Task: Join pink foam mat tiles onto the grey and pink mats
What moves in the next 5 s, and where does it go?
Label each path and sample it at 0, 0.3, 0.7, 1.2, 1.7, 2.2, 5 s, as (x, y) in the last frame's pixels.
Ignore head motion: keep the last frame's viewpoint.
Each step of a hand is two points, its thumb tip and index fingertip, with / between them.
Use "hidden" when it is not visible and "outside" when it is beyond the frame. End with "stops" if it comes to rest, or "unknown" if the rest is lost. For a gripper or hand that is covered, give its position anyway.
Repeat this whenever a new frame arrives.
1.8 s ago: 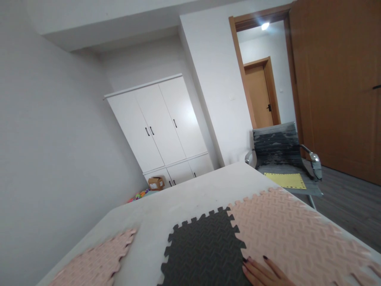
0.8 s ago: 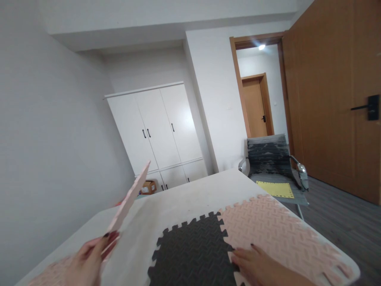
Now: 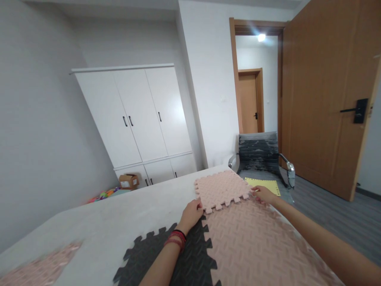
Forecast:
left hand: (200, 211)/(202, 211) (203, 210)/(202, 211) (206, 212)/(203, 212) (229, 229)/(223, 209) (236, 227)/(225, 214) (238, 223)/(223, 210) unknown
right hand: (253, 193)/(251, 192) (254, 195)/(253, 194) (256, 195)/(255, 197) (232, 212)/(226, 203) (232, 214)/(230, 204) (243, 212)/(240, 202) (246, 213)/(250, 200)

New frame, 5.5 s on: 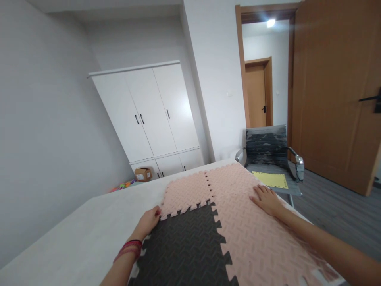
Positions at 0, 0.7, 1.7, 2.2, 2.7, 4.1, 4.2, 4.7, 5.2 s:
left hand: (158, 215)/(160, 216) (159, 213)/(158, 215) (156, 222)/(158, 220) (158, 221)/(158, 219) (162, 218)/(164, 215) (192, 220)/(186, 213) (195, 221)/(188, 212) (206, 219)/(201, 209) (185, 217)/(178, 211)
right hand: (252, 197)/(255, 188) (252, 197)/(253, 189) (207, 203)/(208, 197) (210, 201)/(208, 196) stops

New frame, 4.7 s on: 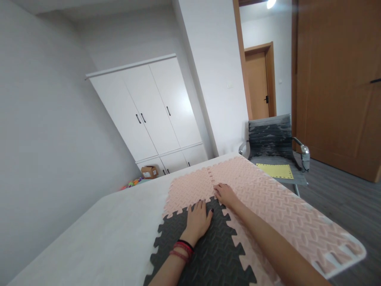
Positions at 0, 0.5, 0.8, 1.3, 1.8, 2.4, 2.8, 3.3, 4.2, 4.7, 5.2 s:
left hand: (211, 211)/(206, 202) (192, 211)/(184, 205) (191, 214)/(185, 208) (196, 198)/(187, 194) stops
right hand: (215, 193)/(213, 190) (216, 194)/(214, 189) (215, 195)/(214, 194) (215, 195)/(212, 187) (205, 191)/(207, 182) (204, 188)/(207, 181) (202, 183)/(205, 176) (201, 179)/(204, 173) (206, 168)/(206, 167) (211, 187)/(210, 181) (220, 227)/(218, 208)

